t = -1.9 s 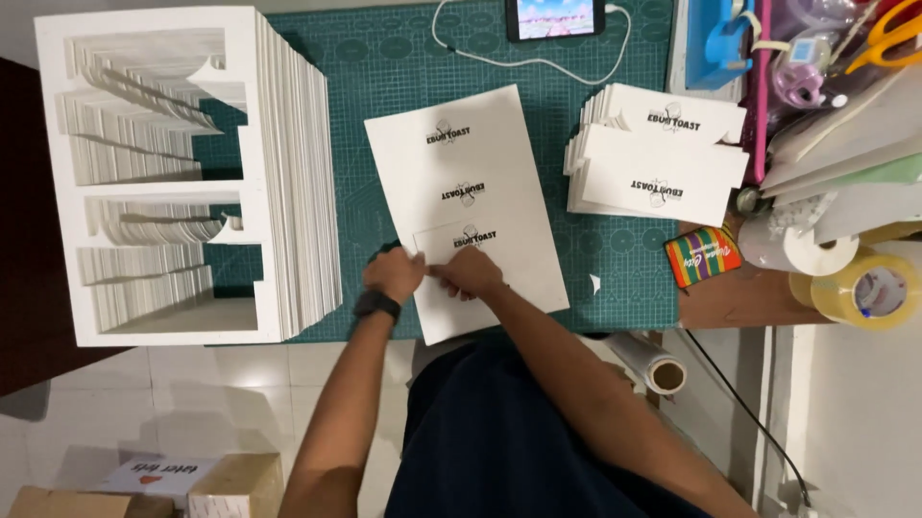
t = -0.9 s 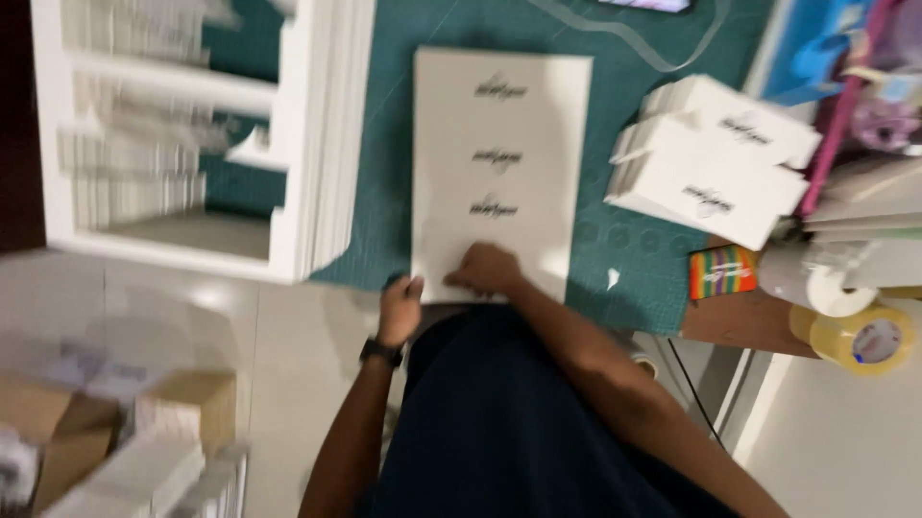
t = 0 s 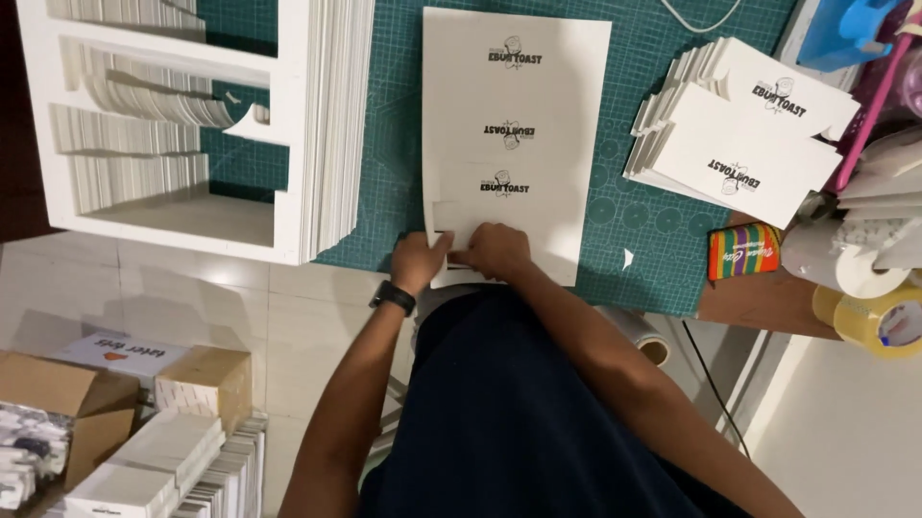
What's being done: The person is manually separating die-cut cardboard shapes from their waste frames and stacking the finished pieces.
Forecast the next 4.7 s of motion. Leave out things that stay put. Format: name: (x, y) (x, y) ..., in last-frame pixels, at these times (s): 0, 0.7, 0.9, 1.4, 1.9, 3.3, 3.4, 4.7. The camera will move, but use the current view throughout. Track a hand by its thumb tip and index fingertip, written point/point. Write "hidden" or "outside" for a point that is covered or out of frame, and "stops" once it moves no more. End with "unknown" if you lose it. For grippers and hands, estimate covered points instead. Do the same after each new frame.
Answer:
left hand: (456, 237)/(440, 250) (450, 225)/(451, 247) (436, 231)/(418, 242) (565, 179)/(505, 124) (572, 179)/(501, 121) (547, 177)/(482, 122) (535, 180)/(479, 123) (562, 256)/(545, 179)
right hand: (457, 255)/(475, 268) (587, 218)/(597, 216) (586, 200)/(585, 195) (571, 193)/(576, 191) (573, 189)/(579, 183) (572, 205)/(574, 196) (565, 214)/(570, 202) (548, 233)/(560, 234)

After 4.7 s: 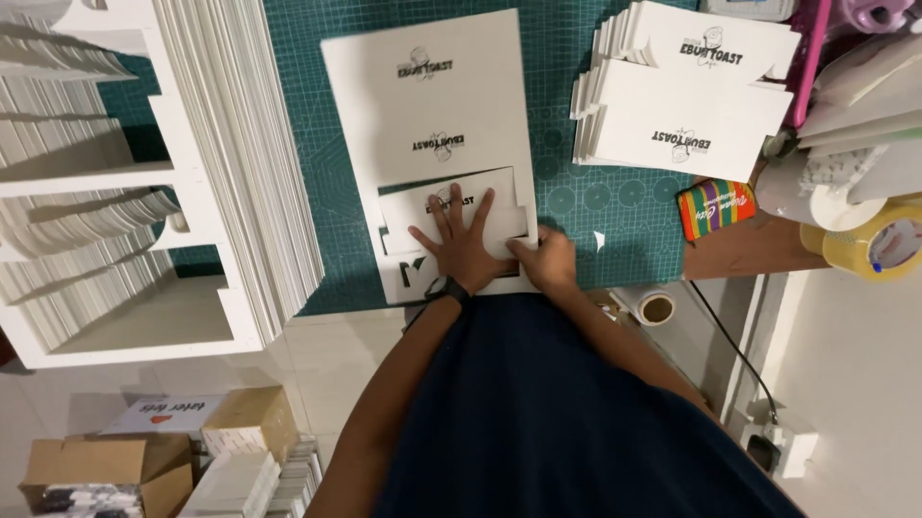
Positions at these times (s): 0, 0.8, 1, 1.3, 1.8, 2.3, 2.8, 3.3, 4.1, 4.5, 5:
white die-cut cardboard sheets (frame): (435, 164) (436, 156) (438, 162) (437, 158) (439, 164) (439, 165) (444, 170) (443, 175) (457, 162) (442, 167) (437, 165)
bunch of printed cardboard cutouts: (454, 230) (452, 228) (451, 228) (455, 226) (454, 228) (455, 229) (459, 233) (463, 237) (494, 300) (740, 149) (709, 93)
left hand: (525, 259)/(489, 188) (513, 245)/(488, 186) (509, 244)/(485, 186) (510, 244)/(487, 185) (513, 248)/(486, 187) (493, 242)/(488, 187) (486, 303)/(476, 273) (474, 241)/(464, 229) (463, 228)/(458, 216) (454, 281)/(454, 266) (463, 296)/(459, 272)
right hand: (507, 239)/(521, 234) (502, 242)/(513, 239) (500, 246)/(512, 247) (500, 245)/(504, 238) (503, 247)/(501, 238) (498, 245)/(500, 237) (525, 227)/(508, 232) (457, 213)/(463, 185) (552, 281)/(538, 279) (730, 201)/(743, 170) (699, 158)/(683, 184)

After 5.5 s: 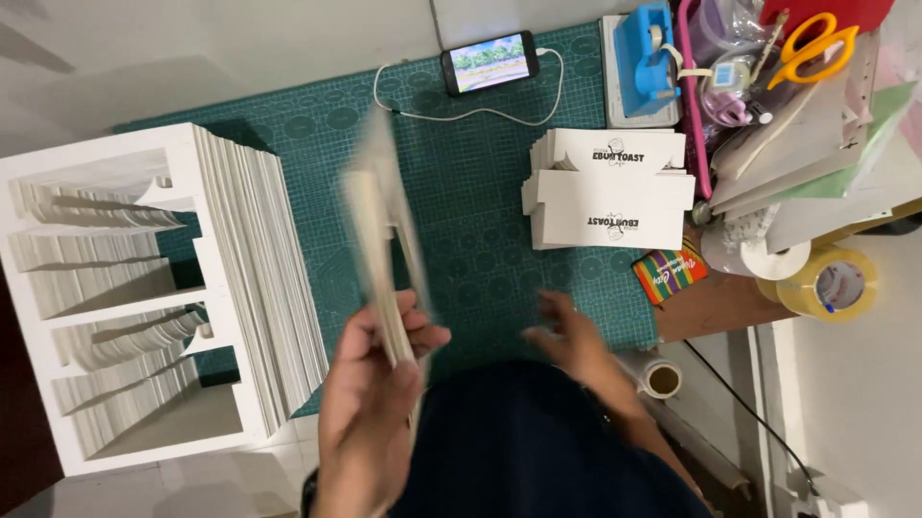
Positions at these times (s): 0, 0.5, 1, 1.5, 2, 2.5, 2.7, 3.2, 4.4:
white die-cut cardboard sheets (frame): (386, 259) (398, 339) (411, 337) (427, 335) (436, 313) (445, 305) (444, 297) (445, 295) (437, 250)
left hand: (405, 361)/(400, 298) (360, 405)/(358, 335) (345, 419)/(370, 334) (363, 485)/(382, 314) (243, 353)/(291, 271) (493, 331)/(485, 282) (495, 299)/(496, 306) (487, 292)/(498, 284) (413, 332)/(400, 331)
right hand: (530, 336)/(537, 292) (480, 333)/(497, 276) (491, 317)/(495, 302) (517, 322)/(514, 306) (550, 326)/(556, 311) (529, 325)/(525, 319) (552, 337)/(552, 312) (581, 344)/(570, 327) (499, 305)/(511, 293)

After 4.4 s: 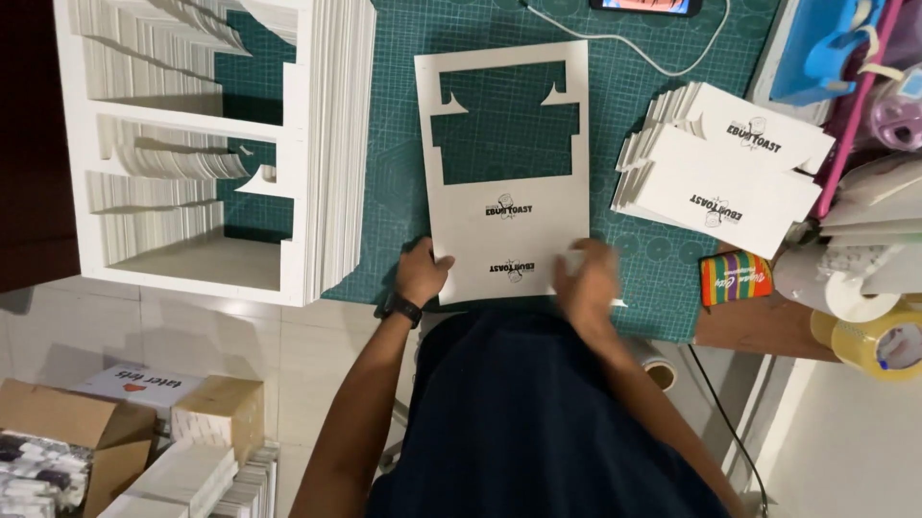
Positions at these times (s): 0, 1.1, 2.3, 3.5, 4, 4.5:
white die-cut cardboard sheets (frame): (506, 181) (506, 180) (494, 193) (483, 191) (470, 193) (489, 190)
left hand: (454, 257)/(439, 251) (470, 273)/(441, 260) (528, 293)/(534, 213) (547, 208)/(477, 161) (534, 206)/(477, 161) (540, 245)/(506, 178)
right hand: (556, 258)/(572, 250) (473, 258)/(479, 269) (564, 279)/(563, 283) (552, 225)/(553, 235) (537, 249)/(538, 248) (548, 235)/(561, 224)

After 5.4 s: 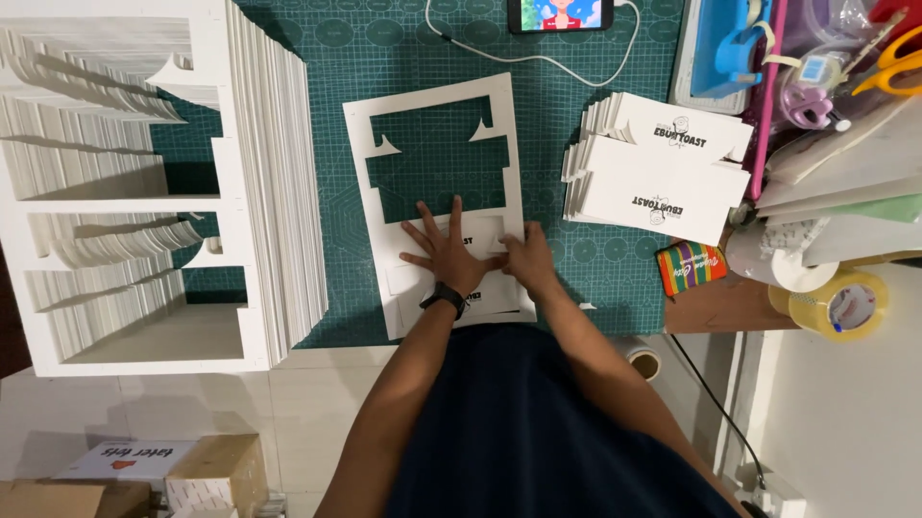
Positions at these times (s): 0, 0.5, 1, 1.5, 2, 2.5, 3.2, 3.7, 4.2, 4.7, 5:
white die-cut cardboard sheets (frame): (442, 213) (444, 211) (451, 213) (452, 216) (451, 214) (449, 212) (451, 212) (455, 213) stops
left hand: (502, 258)/(455, 197) (467, 256)/(416, 212) (404, 249)/(392, 245) (395, 247)/(387, 248) (396, 246)/(385, 253) (410, 234)/(412, 230) (407, 244)/(399, 237) (410, 261)/(396, 259) (419, 270)/(403, 273) (412, 273)/(410, 284) (414, 259)/(414, 273)
right hand: (506, 236)/(513, 229) (516, 233)/(516, 229) (481, 239)/(488, 227) (404, 246)/(427, 268) (408, 243)/(424, 266) (418, 241)/(427, 267) (413, 245)/(425, 266) (407, 246)/(426, 267) stops

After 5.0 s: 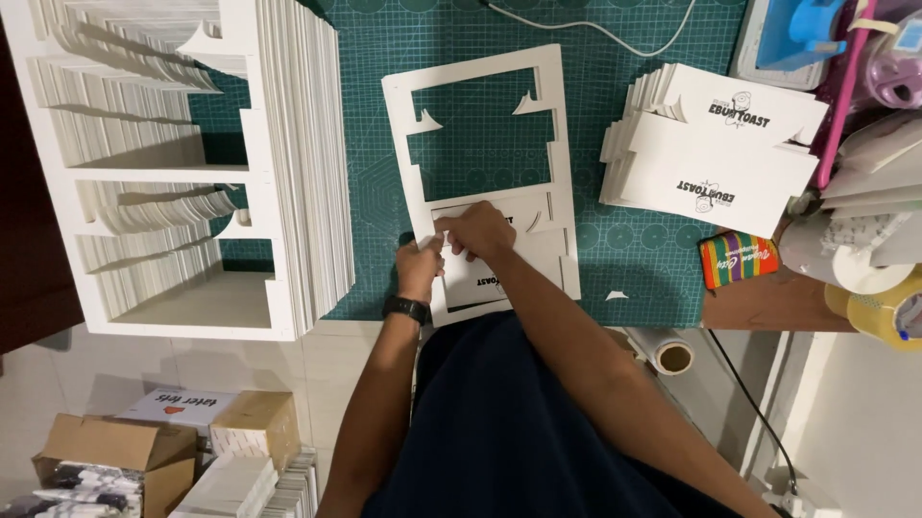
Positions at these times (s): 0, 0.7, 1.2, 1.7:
white die-cut cardboard sheets (frame): (486, 193) (483, 188) (482, 175) (489, 173)
left hand: (440, 233)/(440, 248) (441, 240)/(438, 249) (439, 227)/(436, 245) (458, 224)/(458, 254)
right hand: (432, 227)/(450, 243) (466, 268)/(483, 274) (467, 268)/(475, 264) (542, 221)/(545, 152)

